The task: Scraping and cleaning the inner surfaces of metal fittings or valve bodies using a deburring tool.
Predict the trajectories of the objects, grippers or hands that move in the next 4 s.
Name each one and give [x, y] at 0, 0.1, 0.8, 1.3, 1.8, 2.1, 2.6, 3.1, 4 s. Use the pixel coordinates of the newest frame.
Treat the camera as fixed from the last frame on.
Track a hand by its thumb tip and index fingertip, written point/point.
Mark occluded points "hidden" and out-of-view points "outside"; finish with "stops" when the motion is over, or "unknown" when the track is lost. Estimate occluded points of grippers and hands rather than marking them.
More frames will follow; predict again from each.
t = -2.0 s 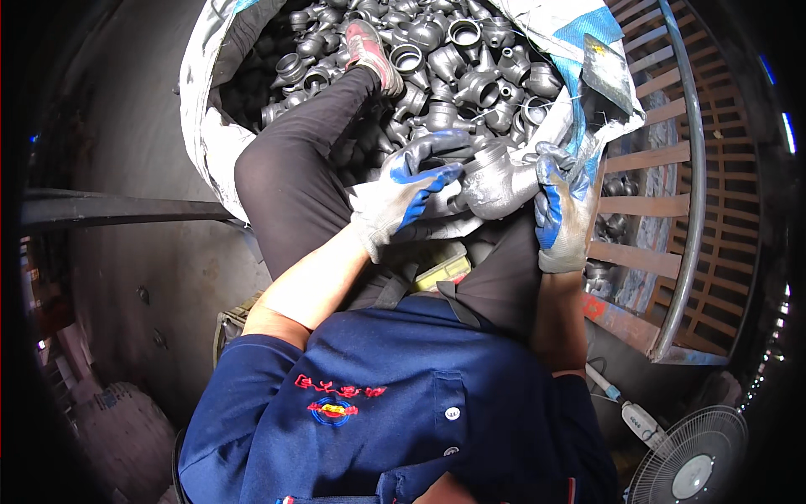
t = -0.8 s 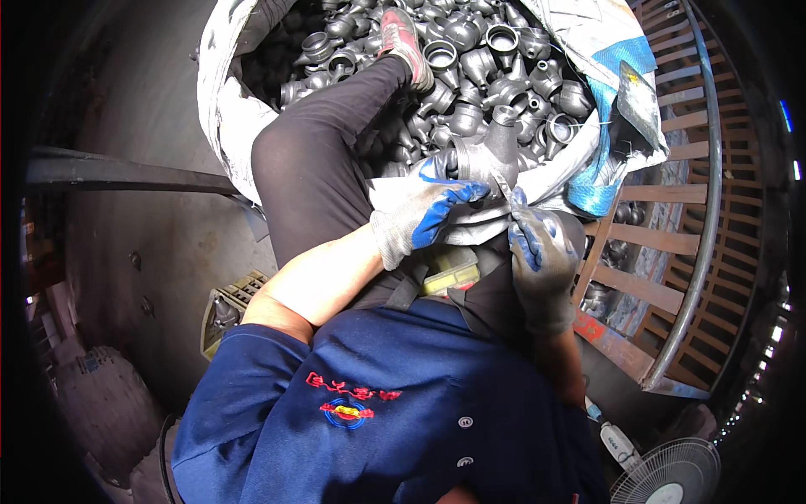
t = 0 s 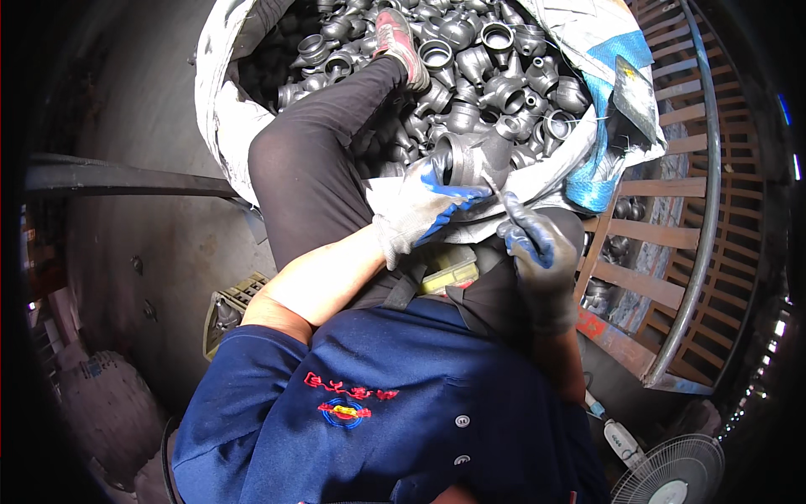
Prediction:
gray metal valve body: [476, 160] [476, 162] [489, 191] [501, 203] [517, 190] [511, 187] [505, 190] [498, 181] [496, 194]
metal deburring blade: [496, 190] [531, 197] [561, 187] [587, 197] [607, 207] [577, 213] [583, 208] [580, 198] [592, 192]
left hand: [482, 192]/[480, 172] [482, 189]/[478, 174] [484, 212]/[494, 204] [478, 162]/[495, 167] [509, 187]/[505, 175] [489, 185]/[484, 169] [479, 165]/[483, 158] [460, 142]/[470, 151] [475, 165]/[494, 174]
right hand: [514, 237]/[514, 207] [526, 234]/[528, 200] [529, 196]/[540, 161] [549, 197]/[554, 172] [570, 199]/[565, 185] [564, 201]/[555, 185] [559, 203]/[546, 186] [560, 197]/[554, 189] [556, 201]/[559, 183]

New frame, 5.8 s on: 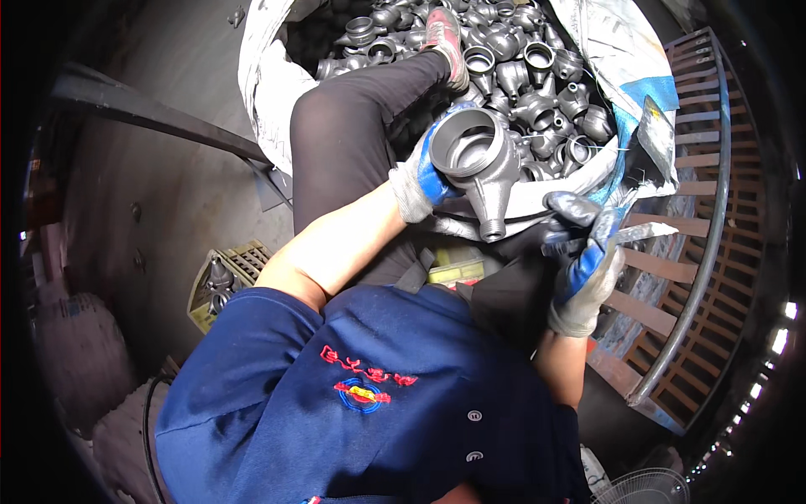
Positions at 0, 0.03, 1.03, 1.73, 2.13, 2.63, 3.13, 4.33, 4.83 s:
gray metal valve body: [476, 157] [476, 158] [445, 150] [214, 320] hidden hidden hidden hidden hidden
gray metal valve body: [535, 111] [535, 111] [535, 111] [535, 111] [535, 111] [535, 111] [530, 119] [528, 171] [505, 171]
metal deburring blade: [632, 234] [636, 233] [621, 223] [590, 191] [540, 215] [548, 215] [540, 218] [591, 223] [556, 221]
left hand: [468, 128]/[489, 124] [467, 129]/[488, 123] [454, 139]/[456, 106] [195, 337]/[203, 334] [182, 267]/[179, 262] [523, 107]/[514, 94] [530, 122]/[508, 98] [490, 134]/[506, 136] [496, 146]/[522, 152]
right hand: [608, 217]/[569, 201] [622, 216]/[579, 197] [605, 199]/[589, 171] [564, 204]/[563, 185] [524, 211]/[518, 191] [532, 223]/[519, 205] [533, 223]/[517, 211] [569, 217]/[564, 207] [511, 212]/[541, 191]

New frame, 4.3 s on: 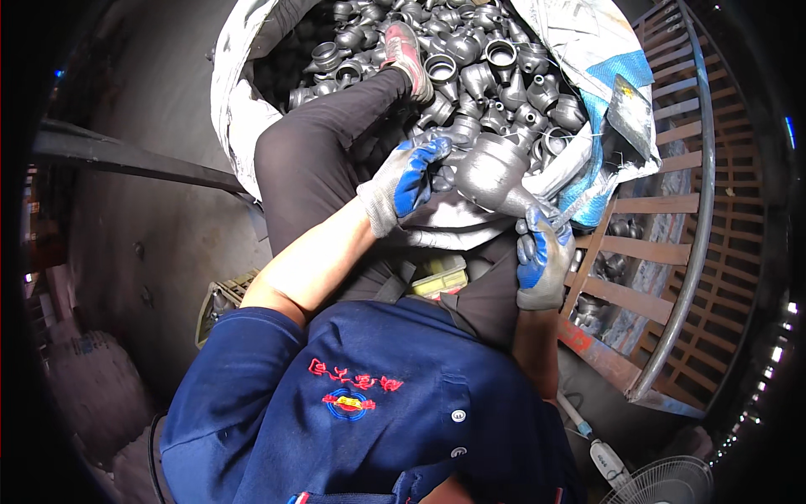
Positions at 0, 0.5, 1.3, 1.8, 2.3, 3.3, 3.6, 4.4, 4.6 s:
gray metal valve body: [491, 174] [465, 177] [458, 170] [475, 164] [452, 164] [455, 167] [459, 170] stops
metal deburring blade: [564, 217] [521, 221] [493, 242] [519, 209] [508, 188] [505, 186] [503, 189] [497, 184] [501, 190]
left hand: [446, 143]/[464, 142] [455, 154]/[484, 155] [468, 172]/[484, 162] [444, 125]/[474, 124] [433, 153]/[461, 121] [431, 126]/[466, 127] [435, 130]/[471, 133] stops
right hand: [539, 214]/[535, 204] [472, 218]/[502, 192] [459, 236]/[483, 220] [475, 218]/[500, 180] [521, 221]/[522, 199] [519, 212]/[521, 197] [520, 218]/[522, 201] [517, 222]/[519, 198] [515, 221]/[515, 200]

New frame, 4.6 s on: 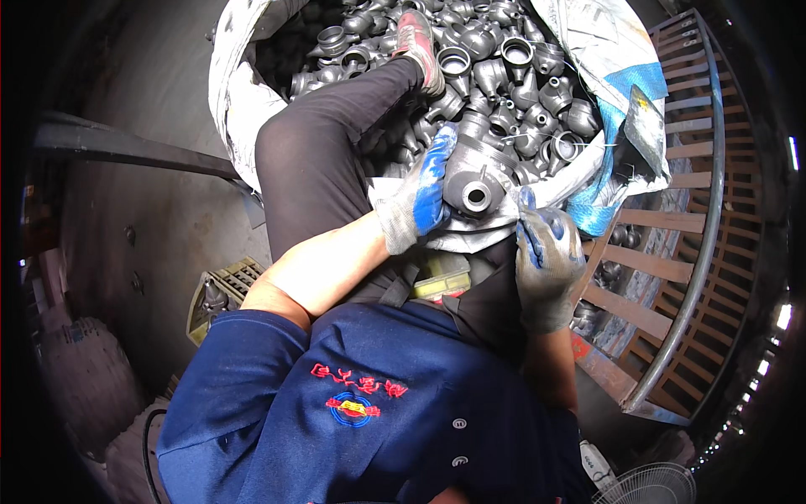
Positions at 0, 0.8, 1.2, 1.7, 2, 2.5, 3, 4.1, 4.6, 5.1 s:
left hand: [449, 126]/[491, 141] [453, 130]/[491, 147] [458, 133]/[495, 147] [487, 160]/[498, 142] [453, 124]/[489, 138] [452, 133]/[488, 144] [452, 129]/[487, 138] [448, 123]/[489, 134] [452, 131]/[490, 141] unknown
right hand: [529, 231]/[532, 211] [548, 241]/[544, 209] [528, 230]/[531, 213] [545, 240]/[548, 220] [533, 241]/[536, 217] [527, 240]/[533, 222] [527, 237]/[531, 218] [537, 238]/[543, 220] [536, 234]/[540, 219] [532, 240]/[536, 221]

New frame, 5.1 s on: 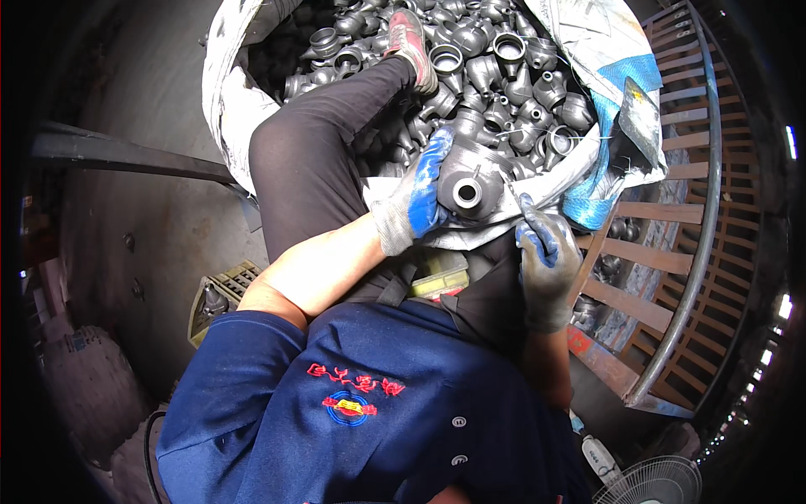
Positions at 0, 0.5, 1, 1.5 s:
right hand: [529, 236]/[532, 216] [553, 225]/[536, 209] [537, 233]/[538, 207] [528, 233]/[529, 207]

